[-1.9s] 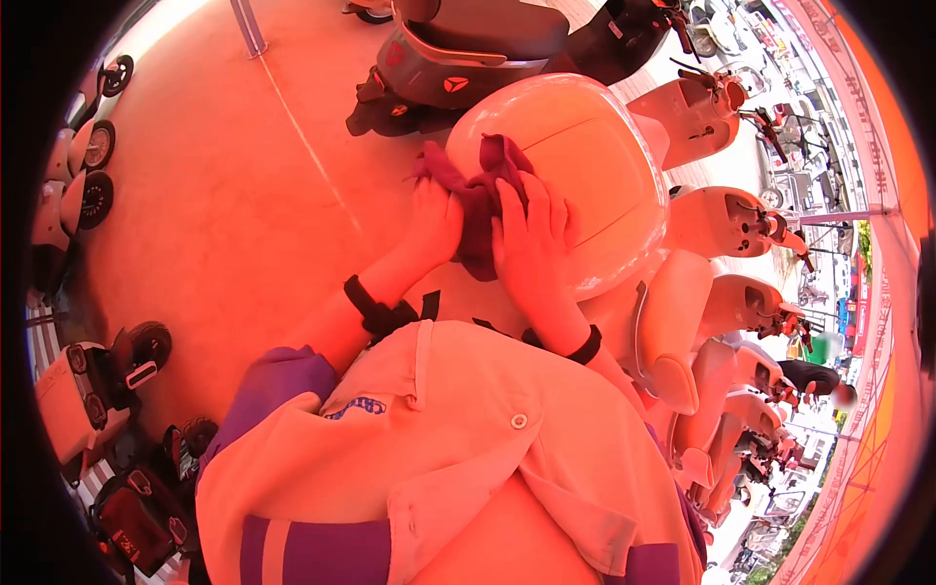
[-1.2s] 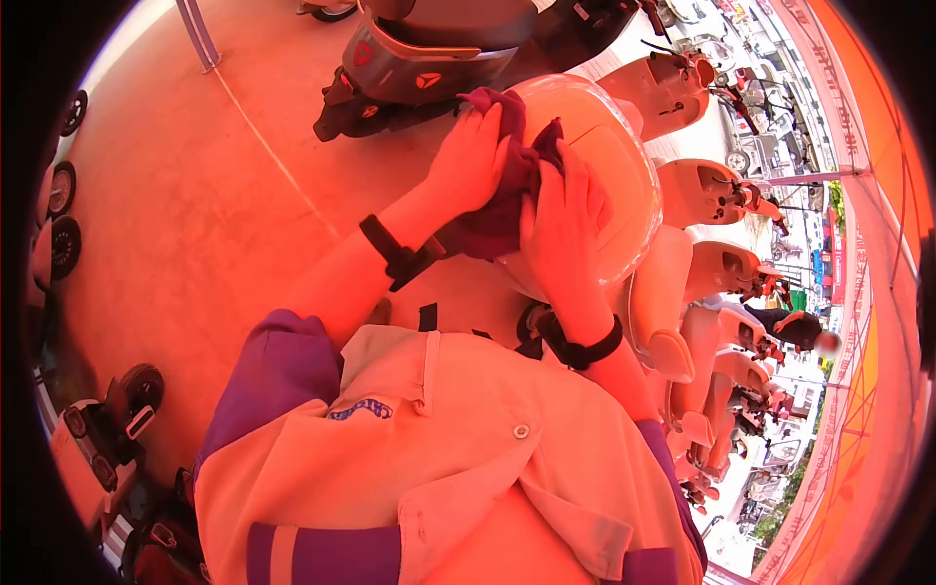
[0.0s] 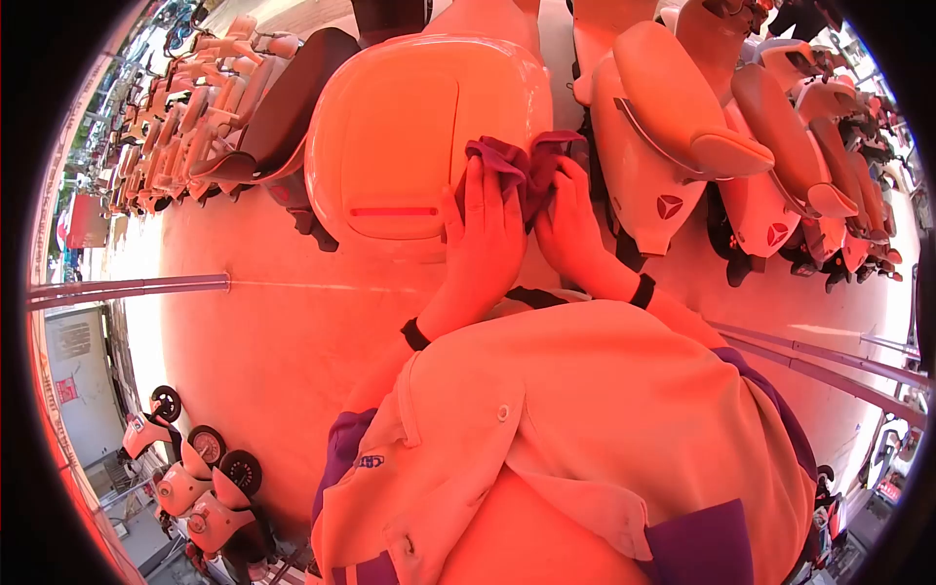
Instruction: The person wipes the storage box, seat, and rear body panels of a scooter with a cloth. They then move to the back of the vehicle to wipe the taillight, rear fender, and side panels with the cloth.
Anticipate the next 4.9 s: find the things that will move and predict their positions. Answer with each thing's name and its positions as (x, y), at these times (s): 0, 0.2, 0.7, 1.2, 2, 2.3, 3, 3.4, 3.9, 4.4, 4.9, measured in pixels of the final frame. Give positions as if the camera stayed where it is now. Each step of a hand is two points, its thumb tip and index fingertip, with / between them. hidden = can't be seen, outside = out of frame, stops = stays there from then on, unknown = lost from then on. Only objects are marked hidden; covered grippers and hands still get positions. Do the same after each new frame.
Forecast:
purple cleaning cloth: (526, 168) (548, 129) (534, 68) (575, 97) (648, 119) (652, 132) (760, 148) (779, 163) (755, 138) (765, 147) (714, 122)
left hand: (512, 218)/(502, 179) (538, 176)/(535, 132) (533, 87)/(506, 47) (577, 104)/(569, 90) (631, 110)/(636, 108) (642, 127)/(644, 127) (755, 170)/(764, 151) (773, 175)/(777, 161) (736, 152)/(744, 134) (764, 148)/(746, 142) (715, 131)/(705, 128)
right hand: (545, 200)/(548, 169) (560, 180)/(567, 139) (546, 88)/(552, 61) (589, 126)/(580, 103) (641, 139)/(643, 134) (645, 162)/(646, 157) (779, 183)/(779, 171) (786, 180)/(789, 169) (766, 162)/(771, 149) (775, 145)/(773, 143) (721, 123)/(720, 126)

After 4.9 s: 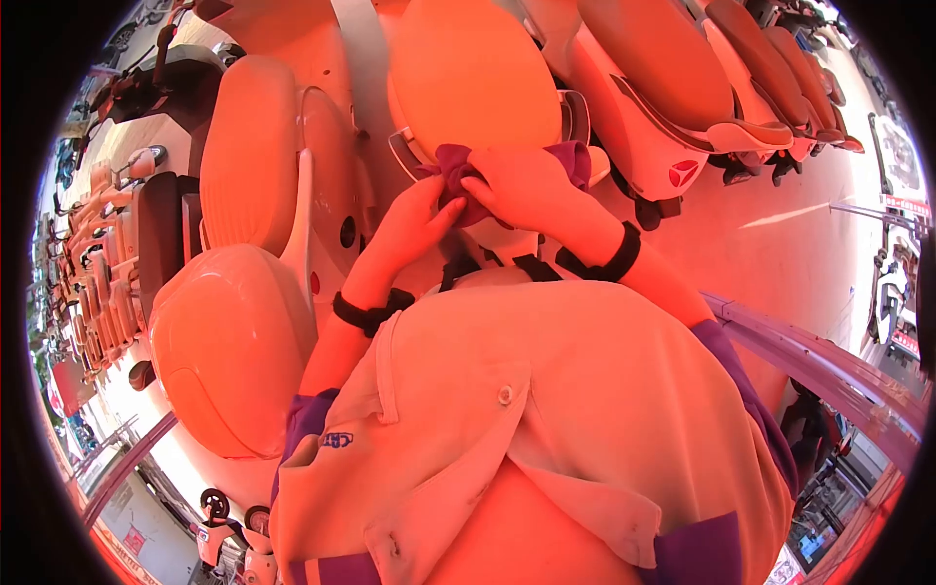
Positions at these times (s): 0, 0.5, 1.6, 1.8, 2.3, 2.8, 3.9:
purple cleaning cloth: (465, 178) (532, 161) (478, 222) (506, 214) (481, 230) (558, 210) (554, 192)
left hand: (464, 199)/(455, 193) (529, 184)/(512, 175) (499, 223)/(478, 203) (529, 219)/(504, 199) (508, 233)/(484, 215) (560, 235)/(562, 225) (523, 231)/(518, 231)
right hand: (471, 179)/(483, 172) (543, 165)/(556, 153) (519, 247)/(514, 245) (551, 237)/(540, 235) (526, 253)/(515, 249) (591, 221)/(584, 220) (582, 200)/(590, 162)

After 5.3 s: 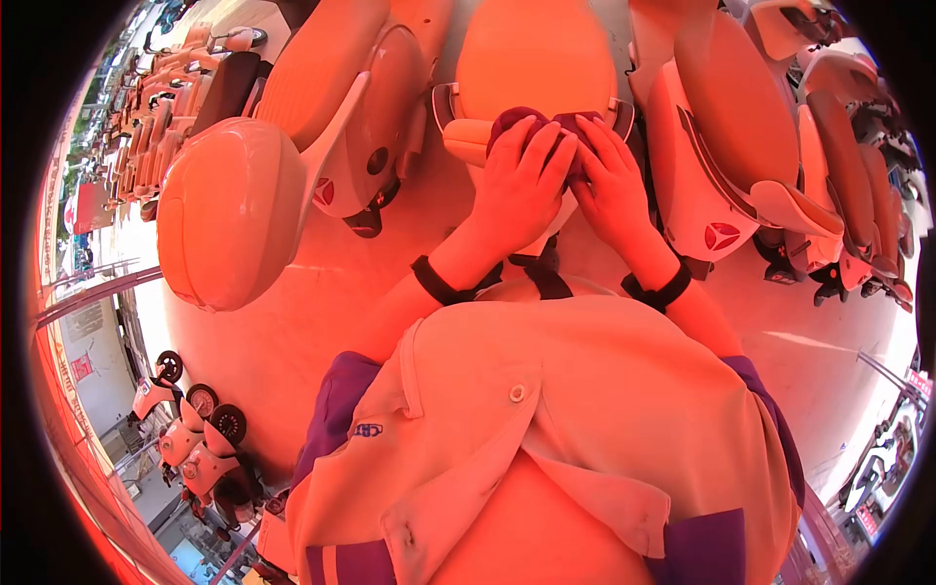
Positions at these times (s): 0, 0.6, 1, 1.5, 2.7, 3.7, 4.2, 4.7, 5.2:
purple cleaning cloth: (556, 135) (468, 125) (475, 124) (460, 170) (346, 252) (368, 223) (361, 226) (348, 229) (363, 235)
left hand: (553, 177)/(569, 134) (454, 151)/(453, 99) (461, 118)/(480, 92) (447, 220)/(434, 170) (312, 265)/(315, 258) (362, 230)/(361, 229) (355, 232)/(355, 231) (343, 232)/(343, 230) (362, 244)/(363, 241)
right hand: (572, 175)/(567, 133) (469, 147)/(471, 116) (475, 115)/(493, 111) (457, 181)/(451, 159) (365, 230)/(364, 232) (371, 213)/(374, 204) (370, 230)/(366, 224) (355, 232)/(345, 224) (364, 222)/(360, 221)

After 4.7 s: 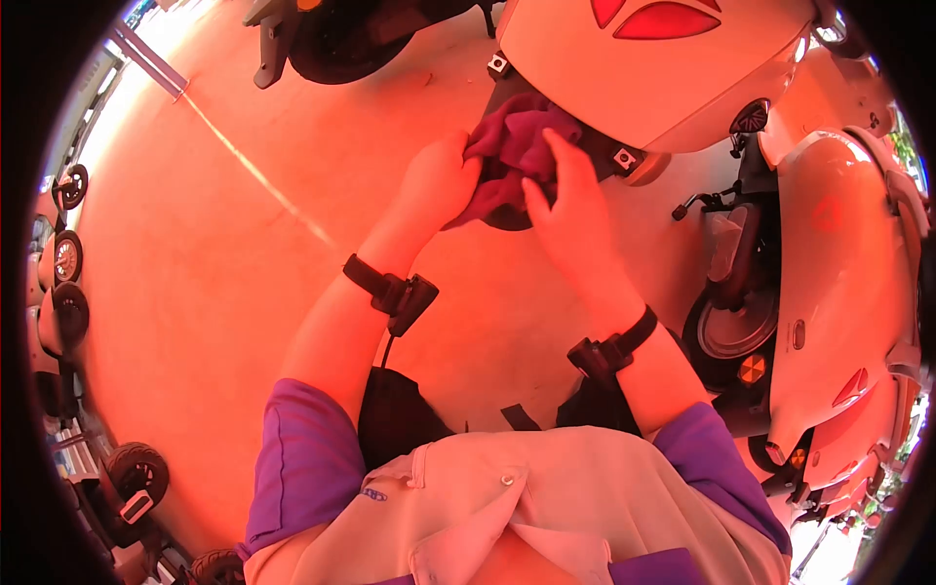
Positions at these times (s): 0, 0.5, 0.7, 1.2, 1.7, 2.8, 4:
purple cleaning cloth: (512, 155) (563, 204) (710, 138) (689, 48) (774, 31) (793, 62) outside
left hand: (477, 153)/(470, 150) (522, 223)/(515, 220) (642, 112)/(623, 132) (594, 31)/(577, 43) (739, 43)/(728, 27) (740, 101)/(735, 90) outside
right hand: (535, 179)/(548, 130) (630, 181)/(613, 168) (795, 152)/(781, 135) (711, 22)/outside unknown

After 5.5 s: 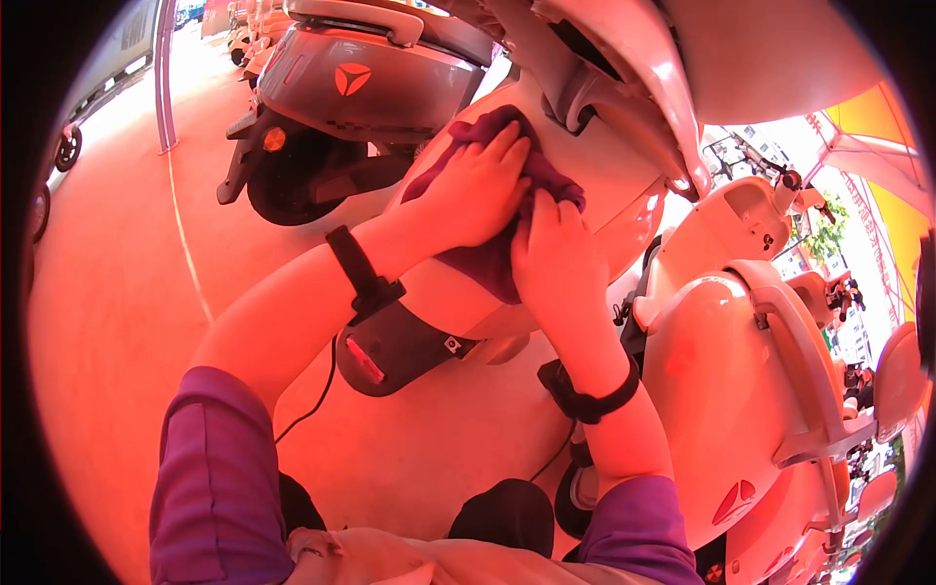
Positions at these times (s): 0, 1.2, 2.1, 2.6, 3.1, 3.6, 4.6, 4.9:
purple cleaning cloth: (512, 197) (533, 153) (364, 272) (498, 208) (424, 295) (393, 273) (577, 321) (546, 340)
left hand: (519, 183)/(520, 140) (520, 160)/(526, 135) (383, 310)/(383, 262) (481, 242)/(488, 188) (393, 296)/(409, 246) (337, 286)/(357, 248) (565, 315)/(598, 304) (533, 354)/(557, 344)
right hand: (527, 226)/(539, 200) (548, 192)/(560, 147) (374, 319)/(369, 307) (529, 233)/(537, 189) (454, 340)/(454, 302) (433, 345)/(437, 335) (577, 347)/(583, 341) (533, 364)/(537, 361)

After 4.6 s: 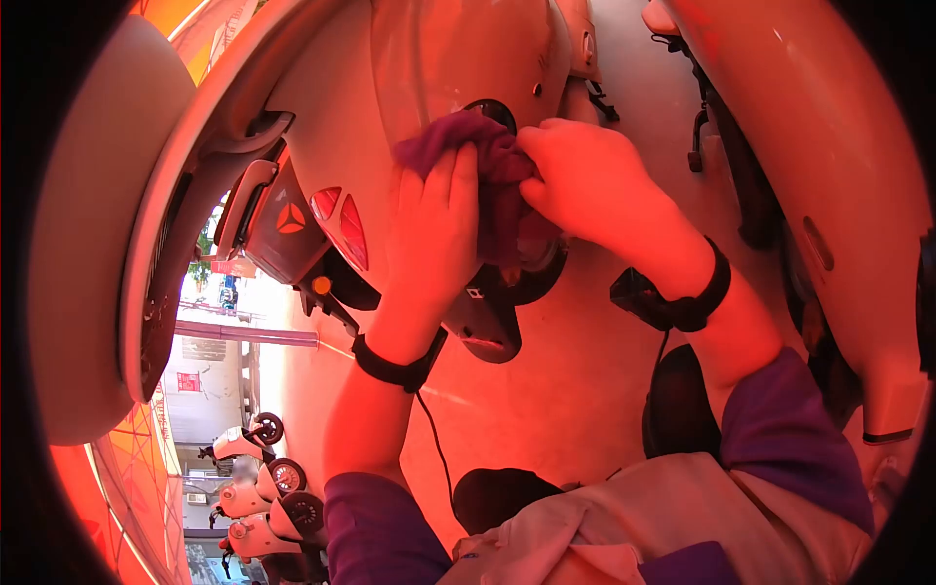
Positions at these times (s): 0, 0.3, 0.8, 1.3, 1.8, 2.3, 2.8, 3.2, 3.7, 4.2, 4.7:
purple cleaning cloth: (490, 175) (533, 197) (479, 113) (503, 156) (456, 66) (563, 215) (574, 148) (575, 148) (587, 158) (593, 161) (595, 179)
left hand: (468, 192)/(468, 145) (523, 233)/(528, 200) (476, 157)/(458, 110) (486, 219)/(493, 172) (438, 97)/(393, 60) (577, 262)/(560, 235) (588, 202)/(567, 176) (574, 184)/(549, 166) (586, 196)/(572, 186) (594, 204)/(582, 196) (593, 247)/(585, 236)
right hand: (536, 185)/(542, 167) (563, 222)/(570, 211) (517, 132)/(522, 102) (548, 131)/(541, 108) (484, 85)/(478, 33) (578, 198)/(576, 188) (567, 129)/(573, 112) (563, 116)/(568, 95) (569, 120)/(566, 111) (565, 125)/(561, 105) (592, 132)/(590, 113)

